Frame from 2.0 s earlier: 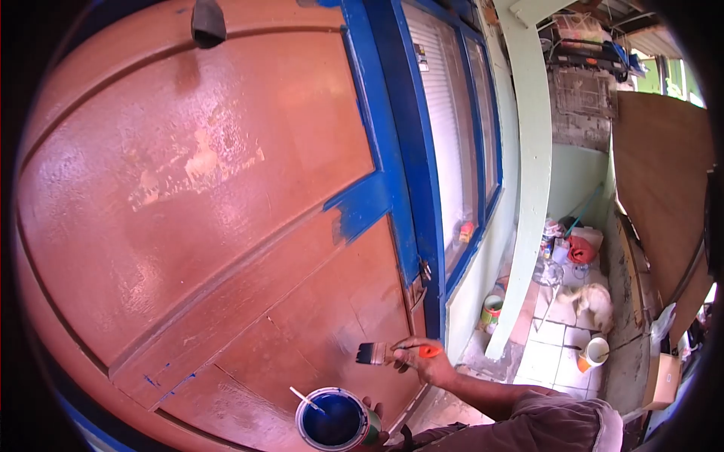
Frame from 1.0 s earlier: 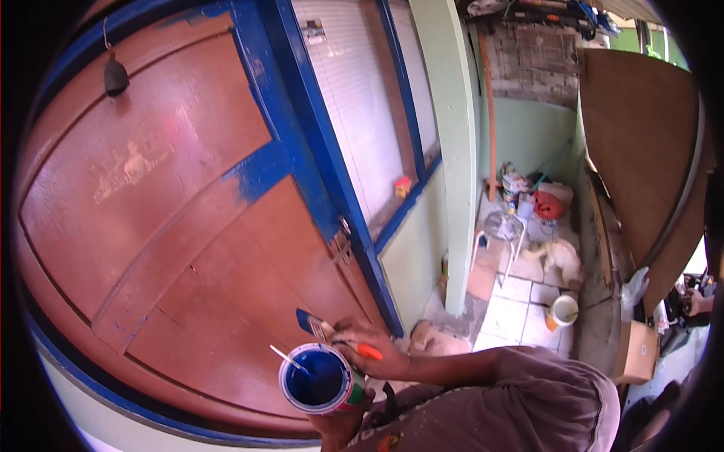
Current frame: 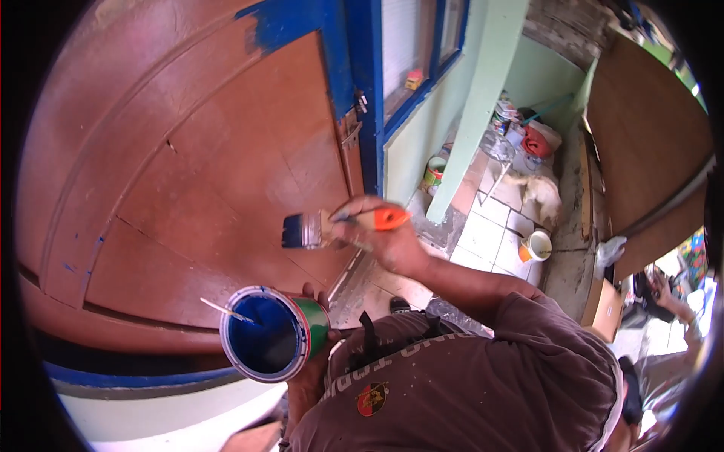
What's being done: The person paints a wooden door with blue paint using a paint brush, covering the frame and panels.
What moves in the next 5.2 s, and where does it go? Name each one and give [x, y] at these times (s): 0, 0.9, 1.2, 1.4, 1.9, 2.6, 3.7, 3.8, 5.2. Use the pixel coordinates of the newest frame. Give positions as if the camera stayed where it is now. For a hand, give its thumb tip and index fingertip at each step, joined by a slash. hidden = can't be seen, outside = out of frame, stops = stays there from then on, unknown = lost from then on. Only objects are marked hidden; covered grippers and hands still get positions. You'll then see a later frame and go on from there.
orange-handled paint brush: [337, 225] [211, 212] [226, 215] [219, 211] [253, 207] [253, 64] [236, 99] [251, 78] hidden
can of blue paint: [271, 333] [281, 278] [276, 277] [276, 275] [273, 256] [240, 238] [243, 253] [243, 253] [239, 242]
left hand: [256, 327]/[275, 290] [237, 297]/[258, 268] [233, 292]/[256, 264] [234, 292]/[256, 264] [227, 270]/[264, 235] [210, 252]/[248, 214] [215, 267]/[251, 230] [215, 266]/[251, 230] [286, 251]/[268, 221]
right hand: [339, 228]/[339, 217] [207, 216]/[200, 193] [221, 242]/[217, 225] [209, 232]/[207, 215] [247, 197]/[248, 192] [272, 52]/[274, 49] [232, 102]/[240, 86] [252, 82]/[259, 72] unknown

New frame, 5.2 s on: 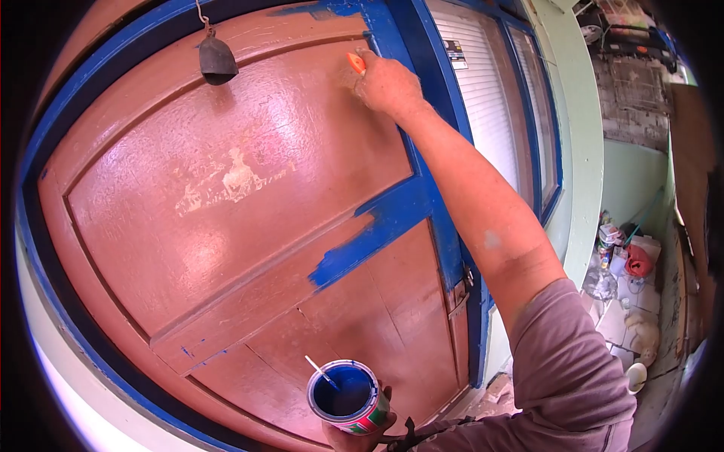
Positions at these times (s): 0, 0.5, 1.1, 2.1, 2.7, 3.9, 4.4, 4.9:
orange-handled paint brush: [359, 64] [359, 65] [352, 57] [293, 85] [189, 135] [100, 231] [154, 328] [167, 341]
can of blue paint: [346, 395] [343, 397] [340, 395] [339, 400] [323, 412] [298, 426] stops
left hand: [381, 412]/[373, 384] [369, 416]/[362, 388] [390, 415]/[366, 387] [313, 404]/[350, 383] [299, 419]/[326, 400] [264, 430]/[294, 415] unknown
right hand: [365, 78]/[363, 54] [362, 78]/[363, 55] [359, 71]/[357, 58] [297, 98]/[298, 72] [200, 149]/[197, 123] [114, 241]/[108, 223] [165, 331]/[146, 299] [180, 346]/[158, 313]

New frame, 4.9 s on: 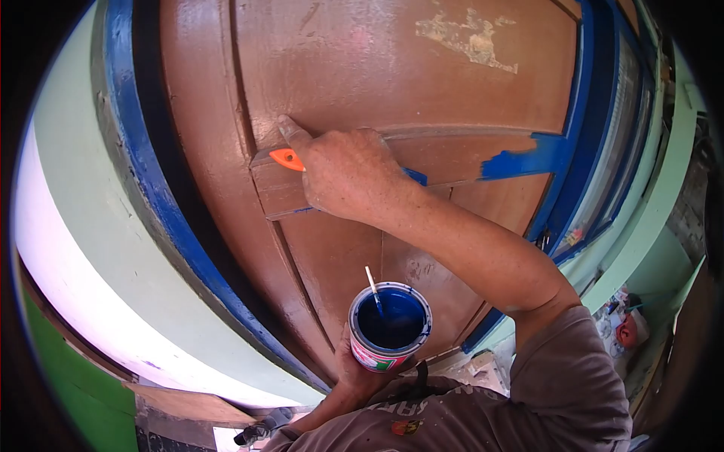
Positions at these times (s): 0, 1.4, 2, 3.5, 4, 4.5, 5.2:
orange-handled paint brush: [294, 160] [534, 141] [553, 135] [563, 231] [557, 253] [564, 237] [510, 243]
can of blue paint: [388, 324] [452, 302] [481, 293] [468, 304] [452, 308] [445, 303] [453, 307]
left hand: [350, 321]/[388, 309] [433, 299]/[463, 292] [473, 294]/[487, 285] [450, 301]/[481, 287] [433, 309]/[464, 296] [435, 306]/[458, 295] [457, 319]/[447, 301]
right hand: [317, 171]/[298, 121] [541, 155]/[539, 122] [559, 145]/[557, 119] [558, 212]/[559, 225] [575, 230]/[562, 240] [589, 229]/[576, 229] [495, 242]/[502, 240]

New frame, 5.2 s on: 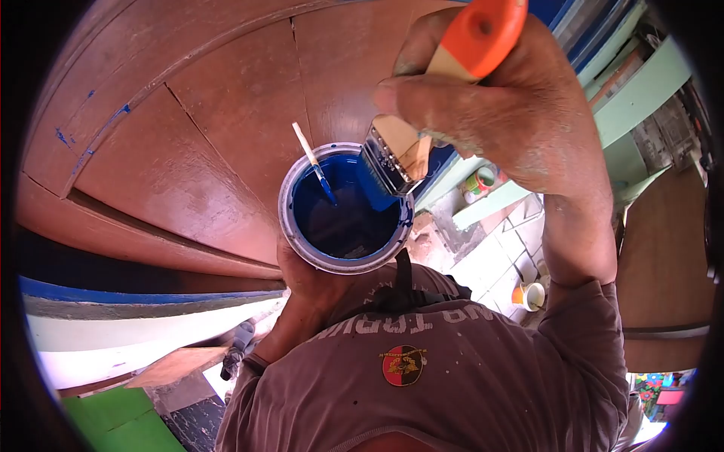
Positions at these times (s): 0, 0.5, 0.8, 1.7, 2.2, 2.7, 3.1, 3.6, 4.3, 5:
orange-handled paint brush: [430, 107] [452, 121] [430, 117] [526, 11] [528, 12] outside outside outside outside outside
can of blue paint: [346, 209] [348, 208] [343, 183] [315, 185] [330, 187] [333, 189] [327, 188] [329, 187] [325, 184] [320, 188]
left hand: [352, 237]/[341, 195] [303, 212]/[342, 186] [297, 183]/[353, 159] [272, 184]/[340, 161] [287, 187]/[354, 165] [289, 188]/[356, 165] [286, 188]/[350, 166] [289, 183]/[350, 166] [276, 181]/[342, 159] [270, 184]/[335, 165]
right hand: [387, 106]/[407, 99] [447, 81]/[451, 91] [497, 94]/[456, 98] [544, 21]/[528, 14] [546, 17]/[533, 13] [536, 2]/outside outside outside outside outside

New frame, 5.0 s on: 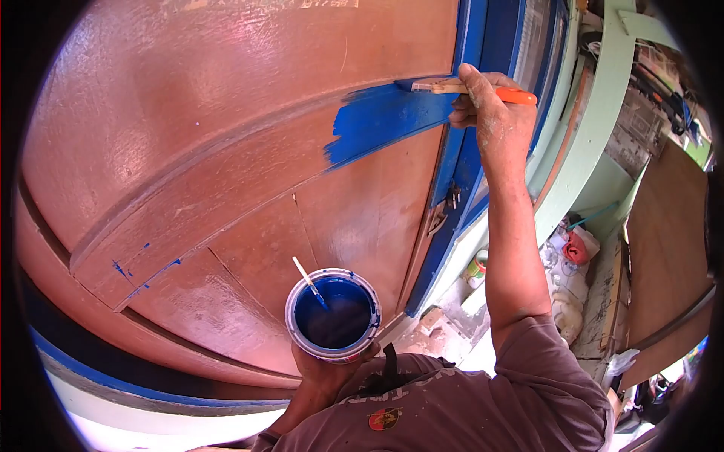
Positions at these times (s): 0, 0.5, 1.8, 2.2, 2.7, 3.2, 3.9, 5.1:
orange-handled paint brush: [462, 87] [433, 85] [413, 136] [399, 147] [440, 134] [481, 140] [404, 197] [492, 144]
can of blue paint: [333, 315] [335, 315] [306, 335] [317, 333] [315, 335] [320, 340] [317, 344] [331, 334]
left hand: [295, 315]/[341, 296] [290, 313]/[338, 295] [294, 344]/[335, 321] [285, 337]/[332, 313] [292, 335]/[336, 315] [345, 351]/[358, 322] [329, 356]/[342, 315] [315, 335]/[349, 308]
right hand: [464, 67]/[462, 85] [428, 60]/[434, 83] [438, 129]/[427, 132] [417, 139]/[410, 138] [451, 139]/[444, 131] [467, 152]/[466, 150] [397, 220]/[400, 211] [497, 136]/[490, 138]

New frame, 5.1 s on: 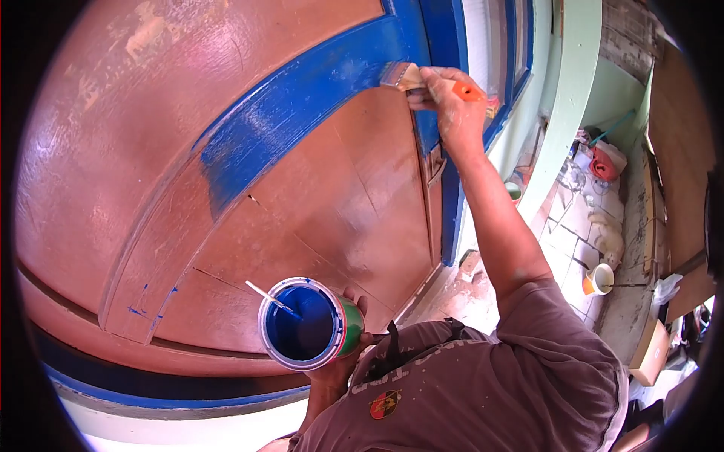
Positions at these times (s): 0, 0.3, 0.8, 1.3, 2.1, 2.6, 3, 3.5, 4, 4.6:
orange-handled paint brush: [424, 81] [450, 65] [400, 106] [447, 82] [330, 161] [262, 248] [315, 154] [394, 92] [308, 180] [308, 146]
can of blue paint: [308, 323] [310, 324] [321, 316] [326, 311] [308, 337] [275, 361] [285, 346] [286, 337] [288, 346] [288, 346]
left hand: [290, 327]/[323, 294] [298, 332]/[327, 296] [300, 316]/[334, 286] [302, 315]/[338, 281] [292, 339]/[321, 311] [288, 367]/[311, 339] [266, 343]/[299, 320] [298, 346]/[309, 307] [270, 343]/[298, 319] [273, 341]/[299, 315]
right hand: [426, 71]/[420, 75] [445, 63]/[444, 62] [411, 100]/[409, 100] [452, 77]/[448, 76] [330, 170]/[329, 156] [267, 259]/[267, 244] [308, 131]/[315, 146] [389, 97]/[397, 95] [318, 204]/[320, 178] [325, 176]/[307, 158]

